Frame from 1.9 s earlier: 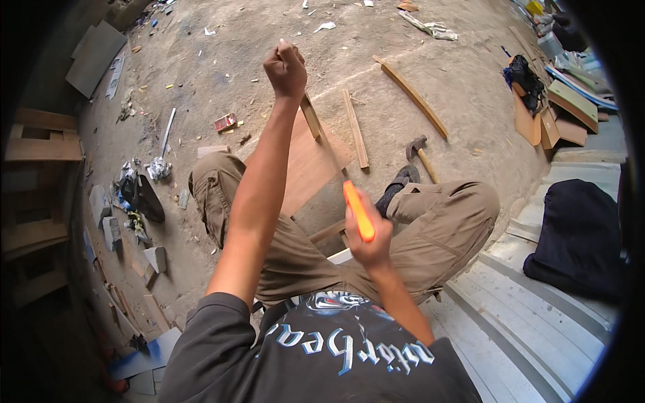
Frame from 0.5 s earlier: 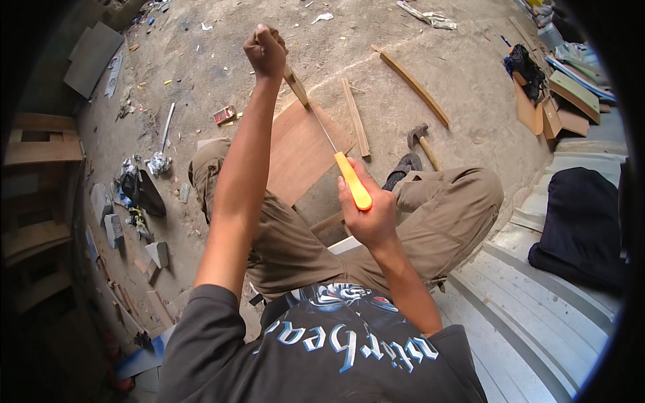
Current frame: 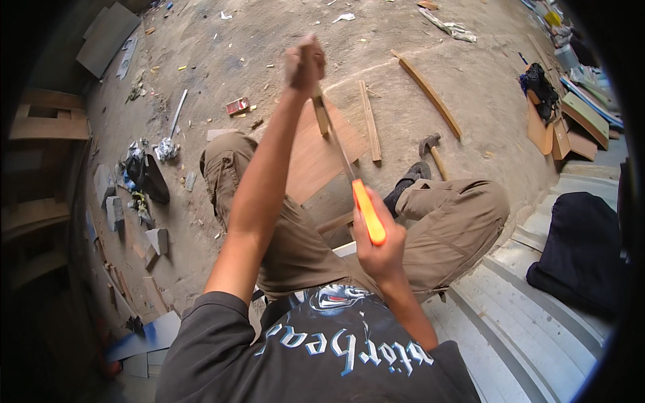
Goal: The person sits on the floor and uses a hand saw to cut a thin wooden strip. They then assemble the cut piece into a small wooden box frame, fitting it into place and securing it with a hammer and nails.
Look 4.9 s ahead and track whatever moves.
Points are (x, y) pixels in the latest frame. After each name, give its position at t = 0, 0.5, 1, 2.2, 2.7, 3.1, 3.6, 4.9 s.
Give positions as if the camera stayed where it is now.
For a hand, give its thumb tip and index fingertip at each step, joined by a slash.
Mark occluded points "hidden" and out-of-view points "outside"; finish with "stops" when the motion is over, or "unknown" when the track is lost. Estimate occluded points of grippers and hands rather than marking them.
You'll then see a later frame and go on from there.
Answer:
orange-handled hand saw: (352, 173) (341, 188) (351, 183) (359, 178) (356, 145) (361, 226) (396, 106) (387, 186)
thin wooden strip: (319, 104) (306, 98) (315, 110) (320, 107) (341, 113) (273, 91) (314, 120) (342, 113)
left hand: (310, 35)/(311, 60) (272, 28)/(284, 52) (292, 40)/(299, 65) (315, 38)/(319, 65) (318, 46)/(330, 72) (229, 37)/(247, 56) (214, 62)/(235, 74) (326, 88)/(321, 93)
right hand: (359, 214)/(369, 189) (346, 231)/(356, 198) (355, 217)/(368, 191) (365, 212)/(375, 188) (357, 166)/(366, 141) (376, 279)/(389, 251) (375, 141)/(384, 133) (388, 224)/(402, 201)

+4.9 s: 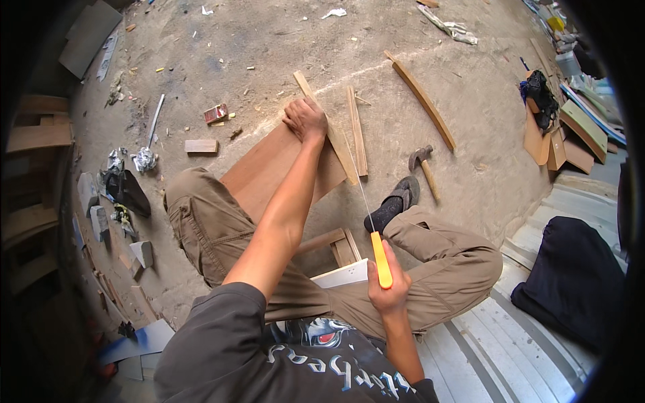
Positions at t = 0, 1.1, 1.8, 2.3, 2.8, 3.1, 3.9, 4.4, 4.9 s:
orange-handled hand saw: (372, 224) (376, 233) (372, 209) (361, 190) (357, 183) (357, 166) (389, 160) (316, 144) (401, 138)
thin wooden strip: (328, 126) (324, 131) (326, 131) (328, 132) (327, 131) (324, 129) (277, 147) (225, 180) (258, 168)
left hand: (311, 98)/(306, 102) (301, 86)/(296, 102) (298, 88)/(295, 103) (302, 88)/(297, 102) (301, 90)/(296, 106) (302, 85)/(298, 102) (210, 118)/(231, 108) (240, 164)/(252, 161) (253, 168)/(275, 172)
right hand: (370, 265)/(386, 242) (384, 273)/(392, 246) (377, 244)/(385, 214) (364, 220)/(372, 189) (364, 216)/(369, 188) (361, 192)/(365, 168) (354, 188)/(371, 181) (304, 175)/(314, 163) (377, 157)/(384, 147)

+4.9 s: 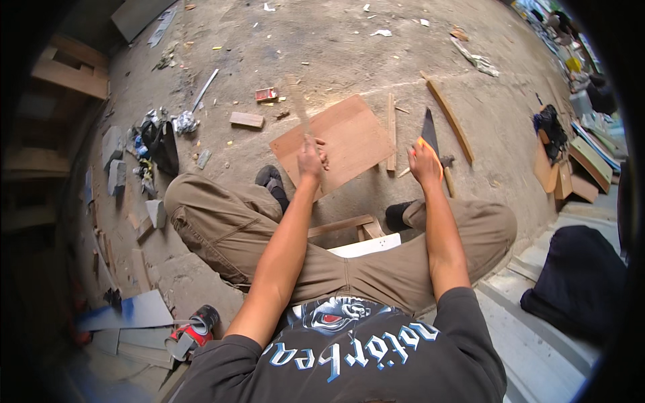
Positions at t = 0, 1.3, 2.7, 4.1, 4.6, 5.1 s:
orange-handled hand saw: (429, 139) (404, 101) stops
thin wooden strip: (308, 136) (388, 136) (340, 150) (299, 133) stops
small wooden stool frame with plywood top: (335, 144) (317, 112) (305, 119) (297, 126) stops
left hand: (306, 134)/(322, 145) (272, 125)/(271, 107) (298, 157)/(299, 168) (284, 171)/(288, 173) (288, 175)/(291, 177) (285, 171)/(289, 174)
right hand: (408, 152)/(414, 145) (381, 124)/(388, 124) (332, 136)/(336, 144) (296, 123)/(293, 126) (297, 129)/(295, 130) (301, 122)/(299, 123)

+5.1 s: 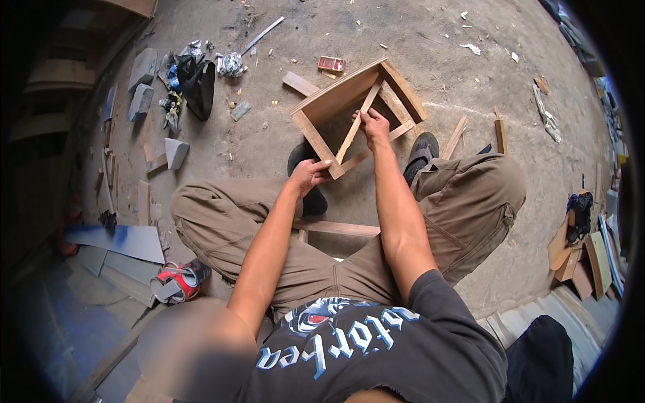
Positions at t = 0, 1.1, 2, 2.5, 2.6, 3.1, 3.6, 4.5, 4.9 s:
thin wooden strip: (359, 120) (356, 117) (371, 124) (360, 128) (359, 125) (358, 129) (358, 129) (383, 129) (414, 101)
small wooden stool frame with plywood top: (358, 114) (357, 114) (360, 116) (357, 116) (354, 118) (349, 128) (352, 138) (364, 112) (344, 107)
left hand: (329, 161)/(331, 162) (328, 156)/(327, 154) (329, 153)/(331, 161) (318, 173)/(322, 172) (319, 172)/(324, 171) (322, 177)/(321, 178) (326, 181)/(324, 184) (320, 128)/(334, 136) (325, 78)/(329, 76)
right hand: (361, 110)/(358, 109) (340, 127)/(342, 125) (362, 136)/(368, 136) (348, 145)/(354, 145) (347, 144)/(354, 144) (344, 147)/(349, 147) (347, 150)/(351, 151) (372, 143)/(381, 147) (394, 128)/(397, 139)

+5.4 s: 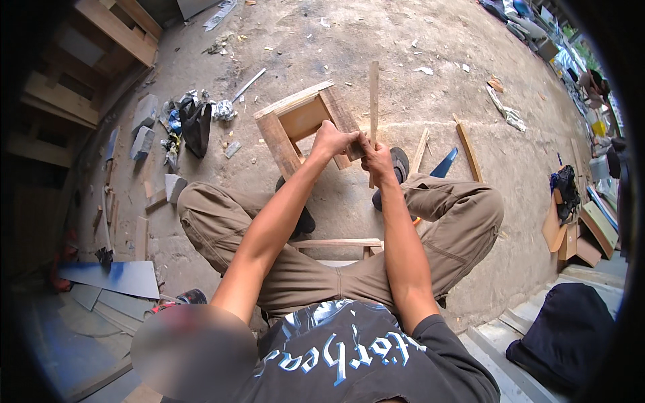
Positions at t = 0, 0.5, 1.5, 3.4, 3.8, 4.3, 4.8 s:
thin wooden strip: (374, 123) (381, 141) (374, 165) (319, 167) (318, 161) (341, 174) (373, 151)
small wooden stool frame with plywood top: (307, 129) (326, 133) (308, 138) (325, 156) (325, 143) (322, 135) (326, 124)
left hand: (359, 134)/(345, 137) (284, 128)/(282, 126) (369, 143)/(348, 117) (358, 194)/(349, 165) (360, 177)/(348, 152) (359, 161)/(345, 140) (340, 126)/(338, 120)
right hand: (361, 134)/(356, 144) (371, 137)/(368, 149) (373, 165)/(366, 176) (337, 184)/(339, 175) (334, 178)/(337, 169) (341, 179)/(346, 175) (374, 155)/(370, 149)

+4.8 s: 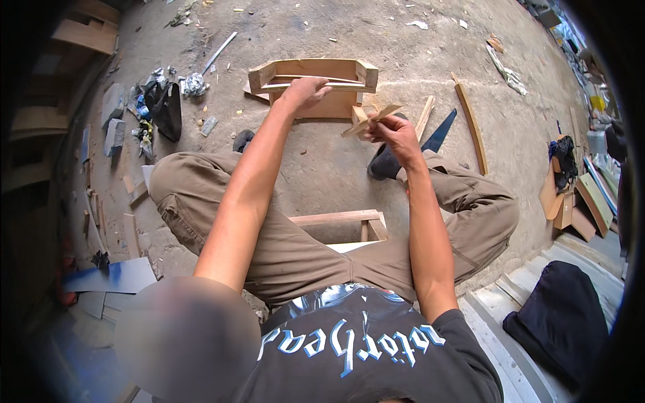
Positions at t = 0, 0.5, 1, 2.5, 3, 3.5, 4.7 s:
thin wooden strip: (371, 121) (348, 140) (346, 149) (341, 136) (340, 135) (335, 130) (319, 138)
small wooden stool frame with plywood top: (313, 89) (312, 91) (313, 100) (314, 102) (313, 105) (314, 102) (305, 99)
left hand: (330, 91)/(326, 83) (300, 83)/(300, 83) (303, 128)/(300, 118) (304, 129)/(300, 119) (301, 129)/(293, 120) (267, 107)/(256, 104) (278, 129)/(266, 126)
right hand: (373, 125)/(367, 118) (345, 138)/(344, 133) (319, 136)/(319, 130) (347, 152)/(355, 136) (356, 145)/(362, 134) (356, 152)/(361, 132) (362, 159)/(364, 151)

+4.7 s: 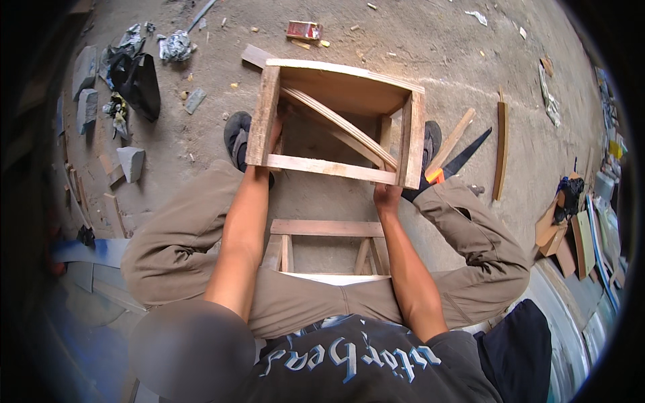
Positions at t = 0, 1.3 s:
thin wooden strip: (335, 134) (337, 109)
left hand: (285, 115)/(270, 106) (262, 117)/(270, 109)
right hand: (381, 170)/(385, 160) (394, 126)/(394, 123)

